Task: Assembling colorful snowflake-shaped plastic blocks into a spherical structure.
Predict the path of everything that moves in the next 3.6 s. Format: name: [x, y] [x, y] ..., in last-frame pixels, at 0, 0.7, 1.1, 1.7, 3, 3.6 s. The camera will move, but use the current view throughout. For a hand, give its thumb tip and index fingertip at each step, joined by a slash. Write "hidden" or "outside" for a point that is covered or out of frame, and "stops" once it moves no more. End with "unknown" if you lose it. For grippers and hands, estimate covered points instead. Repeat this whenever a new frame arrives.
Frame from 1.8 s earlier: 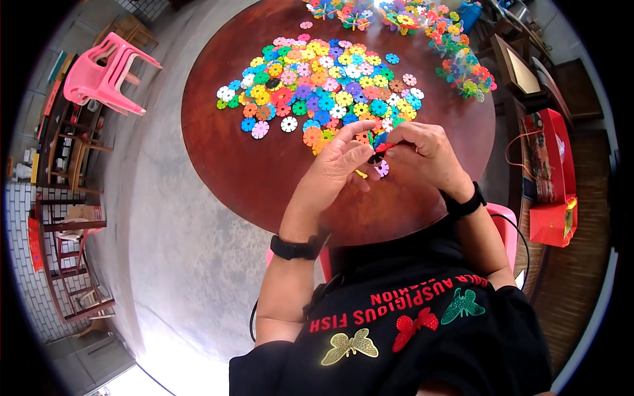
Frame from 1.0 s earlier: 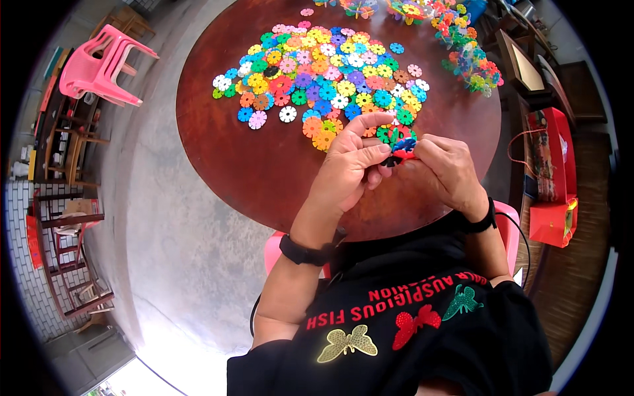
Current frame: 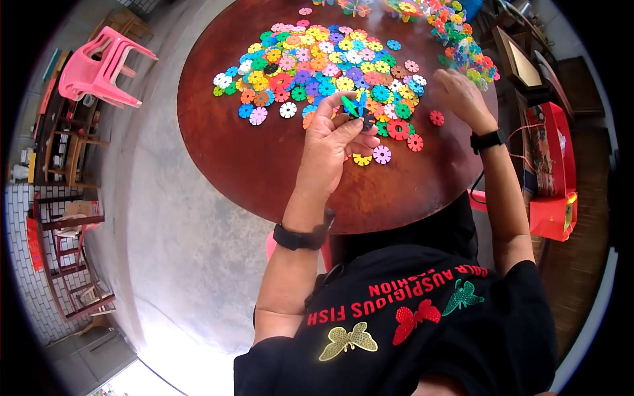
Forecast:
multicolored snowflake block assembly: [359, 112] [352, 112] [355, 111] [371, 121] [375, 131] [375, 132]
white snowflake disc: [419, 80] [426, 79] [389, 111] [379, 123] [381, 131] [390, 128]
left hand: [358, 114]/[354, 92] [354, 117]/[347, 94] [358, 118]/[355, 100] [367, 122]/[368, 102] [372, 126]/[376, 112] [373, 129]/[377, 112]
right hand: [434, 88]/[441, 83] [428, 82]/[428, 76] [401, 108]/[403, 100] [389, 126]/[392, 116] [393, 130]/[394, 125] [389, 132]/[391, 127]

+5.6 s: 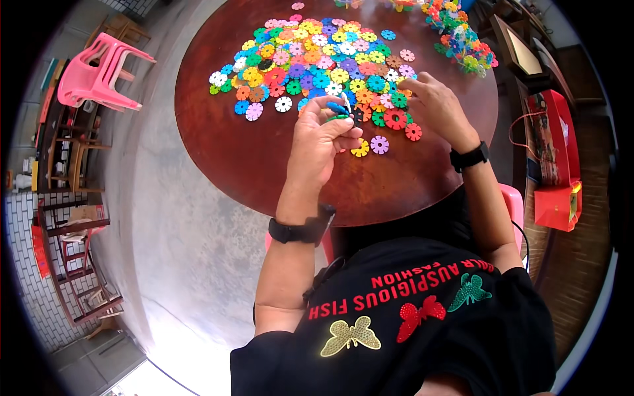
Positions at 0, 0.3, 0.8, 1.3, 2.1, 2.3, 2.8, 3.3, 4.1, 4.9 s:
multicolored snowflake block assembly: [350, 113] [352, 111] [350, 110] [344, 113] [357, 118] [357, 118] [367, 134] [365, 123] [354, 112] [370, 127]
white snowflake disc: [346, 100] [350, 98] [349, 99] [343, 101] [357, 105] [358, 105] [369, 124] [364, 112] [357, 102] [375, 111]
green snowflake disc: [399, 100] [406, 101] [398, 100] hidden hidden hidden [430, 109] stops
pink snowflake disc: [387, 101] [387, 101] [387, 100] [388, 99] [382, 117] [381, 120] [384, 140] [380, 123] [374, 117] [386, 133]
yellow snowflake disc: hidden hidden hidden hidden hidden hidden [410, 95] [407, 93] [404, 90] [393, 118]
left hand: [347, 115]/[339, 99] [355, 119]/[344, 95] [346, 113]/[342, 98] [343, 118]/[337, 97] [359, 118]/[352, 102] [361, 118]/[352, 103] [375, 136]/[368, 127] [366, 126]/[360, 112] [357, 113]/[349, 97] [361, 122]/[372, 98]
right hand: [416, 98]/[406, 85] [410, 99]/[408, 88] [406, 107]/[408, 96] [394, 96]/[396, 88] [387, 116]/[394, 111] [386, 118]/[394, 115] [388, 136]/[400, 134] [398, 125]/[395, 116] [408, 86]/[411, 80] [401, 123]/[402, 116]

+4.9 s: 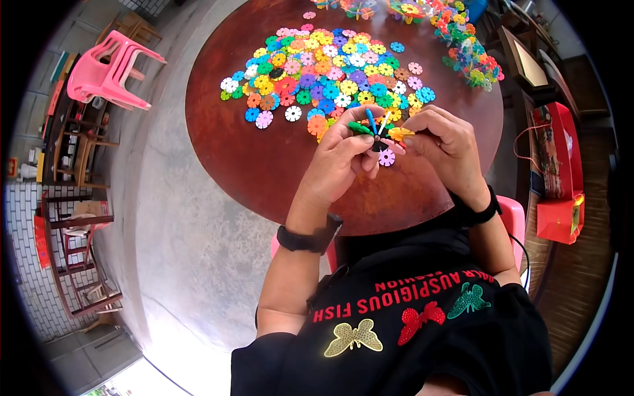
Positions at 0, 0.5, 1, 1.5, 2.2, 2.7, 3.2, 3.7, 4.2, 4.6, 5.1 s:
multicolored snowflake block assembly: [377, 140] [379, 148] [380, 154] [391, 183] [358, 131] [351, 128] [361, 131] [374, 141] [379, 143] [353, 131] [352, 121]
white snowflake disc: [383, 124] [387, 134] [391, 143] [394, 167] [344, 120] hidden hidden hidden hidden hidden hidden
pink snowflake disc: [393, 147] [388, 163] [392, 171] [403, 193] [369, 121] [356, 113] [371, 116] [381, 126] [366, 120] [355, 116] [348, 110]
yellow snowflake disc: [400, 133] [402, 146] [394, 154] [404, 178] [354, 116] [353, 116] [353, 115] [367, 119] [374, 123] [343, 119] [332, 115]
teal snowflake disc: [425, 95] [425, 95] [425, 95] [425, 95] [425, 95] [429, 100] [384, 132] [387, 135] [388, 139] [366, 125] [355, 108]
left hand: [370, 135]/[381, 111] [372, 145]/[386, 114] [381, 148]/[392, 128] [398, 165]/[405, 144] [347, 113]/[352, 106] [337, 113]/[342, 109] [351, 113]/[360, 113] [371, 120]/[376, 117] [374, 121]/[382, 123] [349, 118]/[354, 114] [338, 113]/[343, 110]
right hand: [408, 137]/[409, 130] [407, 149]/[409, 139] [402, 157]/[405, 147] [409, 177]/[407, 168] [437, 93]/[433, 82] [438, 100]/[434, 88] [398, 131]/[399, 121] [398, 135]/[403, 130] [394, 139]/[395, 131] [431, 114]/[430, 104] [432, 104]/[417, 89]

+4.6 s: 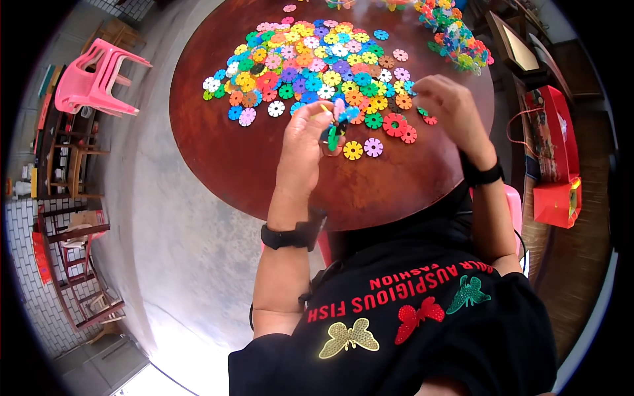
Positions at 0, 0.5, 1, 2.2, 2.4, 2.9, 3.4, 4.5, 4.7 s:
multicolored snowflake block assembly: [338, 122] [337, 112] [329, 109] [322, 117] [322, 120] [320, 116] [337, 119] [344, 128] [344, 128]
pink snowflake disc: [339, 107] [331, 101] hidden hidden [320, 104] [314, 100] [332, 103] [342, 113] [342, 113]
yellow snowflake disc: [326, 110] [318, 106] [308, 104] hidden hidden [302, 106] [318, 108] [326, 113] [326, 113]
teal snowflake disc: [350, 115] [337, 99] [330, 97] hidden hidden [320, 94] [340, 100] [348, 112] [349, 113]
brown snowflake disc: [386, 61] [386, 61] [386, 61] [386, 61] [386, 61] [393, 60] [365, 112] [360, 122] [362, 123]
light blue snowflake disc: hidden [413, 85] [425, 90] hidden hidden hidden [436, 94] stops
left hand: [332, 109]/[339, 105] [321, 104]/[327, 102] [312, 102]/[319, 97] [306, 104]/[314, 99] [306, 105]/[316, 101] [303, 102]/[311, 99] [319, 104]/[328, 104] [330, 107]/[339, 113] [331, 108]/[343, 114]
right hand: [418, 100]/[416, 90] [420, 90]/[405, 76] [426, 93]/[421, 77] [428, 84]/[433, 75] [429, 81]/[431, 72] [396, 64]/[397, 55] [373, 117]/[374, 105] [374, 125]/[377, 117] [373, 126]/[377, 120]

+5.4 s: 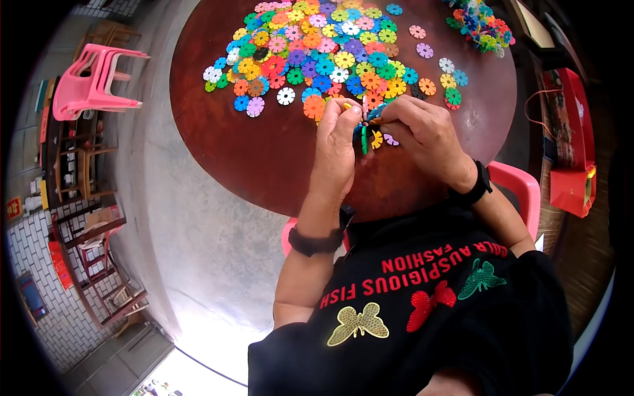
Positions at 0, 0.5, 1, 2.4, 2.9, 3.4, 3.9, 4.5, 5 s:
multicolored snowflake block assembly: [365, 123] [364, 118] [350, 107] [356, 114] [352, 113] [359, 107] [367, 112] [368, 110] [371, 114]
pink snowflake disc: [365, 107] [358, 104] [335, 93] [352, 98] [349, 95] [347, 95] [352, 99] [355, 97] [357, 102]
teal snowflake disc: [375, 112] [371, 103] hidden [365, 102] [362, 100] [360, 90] [366, 95] stops
brown snowflake disc: [377, 122] [381, 113] [360, 91] [372, 108] [373, 101] [373, 93] [379, 99] [383, 99] [385, 101]
lime green snowflake disc: [387, 37] [387, 37] [387, 37] [395, 40] [408, 44] [395, 117] [391, 113] [395, 116] [401, 117]
lavender snowflake disc: [424, 50] [424, 50] [423, 50] [435, 74] stops
left hand: [353, 102]/[362, 107] [357, 107]/[354, 100] [336, 94]/[340, 87] [333, 91]/[349, 87] [327, 92]/[338, 91] [343, 94]/[345, 94] [362, 106]/[356, 99] [364, 105]/[355, 96] [367, 111]/[352, 82]
right hand: [386, 120]/[389, 116] [415, 85]/[414, 77] [429, 46]/[432, 40] [407, 39]/[404, 33] [408, 38]/[402, 24] [403, 113]/[406, 104] [400, 113]/[404, 104] [403, 116]/[406, 109] [406, 115]/[409, 109]

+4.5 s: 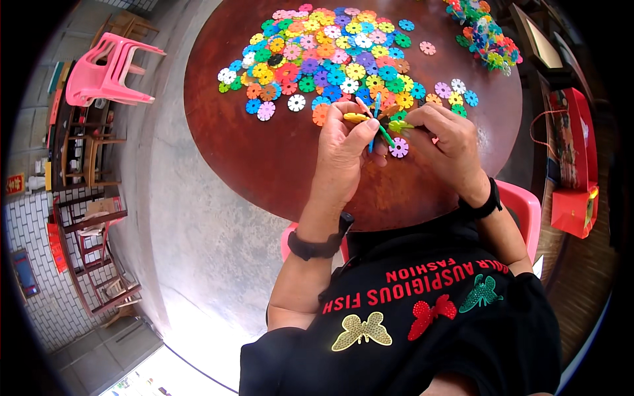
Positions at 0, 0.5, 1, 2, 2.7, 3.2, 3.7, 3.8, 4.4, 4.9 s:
multicolored snowflake block assembly: [375, 120] [378, 125] [382, 131] [377, 131] [373, 128] [369, 126] [380, 130] [379, 129] [385, 126] [388, 133]
pink snowflake disc: [364, 107] [365, 112] [371, 119] [370, 115] [372, 110] [370, 109] [382, 117] [384, 115] [390, 111] [395, 121]
yellow snowflake disc: [355, 117] [357, 122] [363, 127] [361, 123] [359, 114] [357, 115] [370, 118] [372, 118] [377, 114] [383, 121]
teal snowflake disc: [377, 104] [377, 108] [383, 115] [383, 116] [386, 115] [390, 119] [394, 123] [396, 123] [398, 122] [401, 132]
lime green snowflake disc: [400, 126] [401, 126] [402, 134] [393, 134] [385, 137] [382, 139] [385, 151] hidden hidden hidden
white snowflake disc: [458, 86] [458, 86] [458, 86] [458, 86] [459, 82] [415, 110] [405, 130] [407, 130] [410, 128] [409, 136]
left hand: [372, 114]/[364, 106] [374, 120]/[361, 93] [380, 123]/[378, 111] [389, 129]/[361, 97] [370, 116]/[367, 99] [373, 117]/[364, 101] [396, 127]/[380, 105] [399, 130]/[381, 104] [393, 133]/[387, 104] [405, 137]/[392, 112]
right hand: [408, 127]/[412, 121] [412, 127]/[415, 121] [414, 134]/[414, 128] [401, 137]/[407, 126] [461, 78]/[459, 68] [423, 107]/[430, 99] [411, 126]/[416, 117] [413, 125]/[418, 117] [420, 122]/[426, 117] [416, 129]/[424, 125]

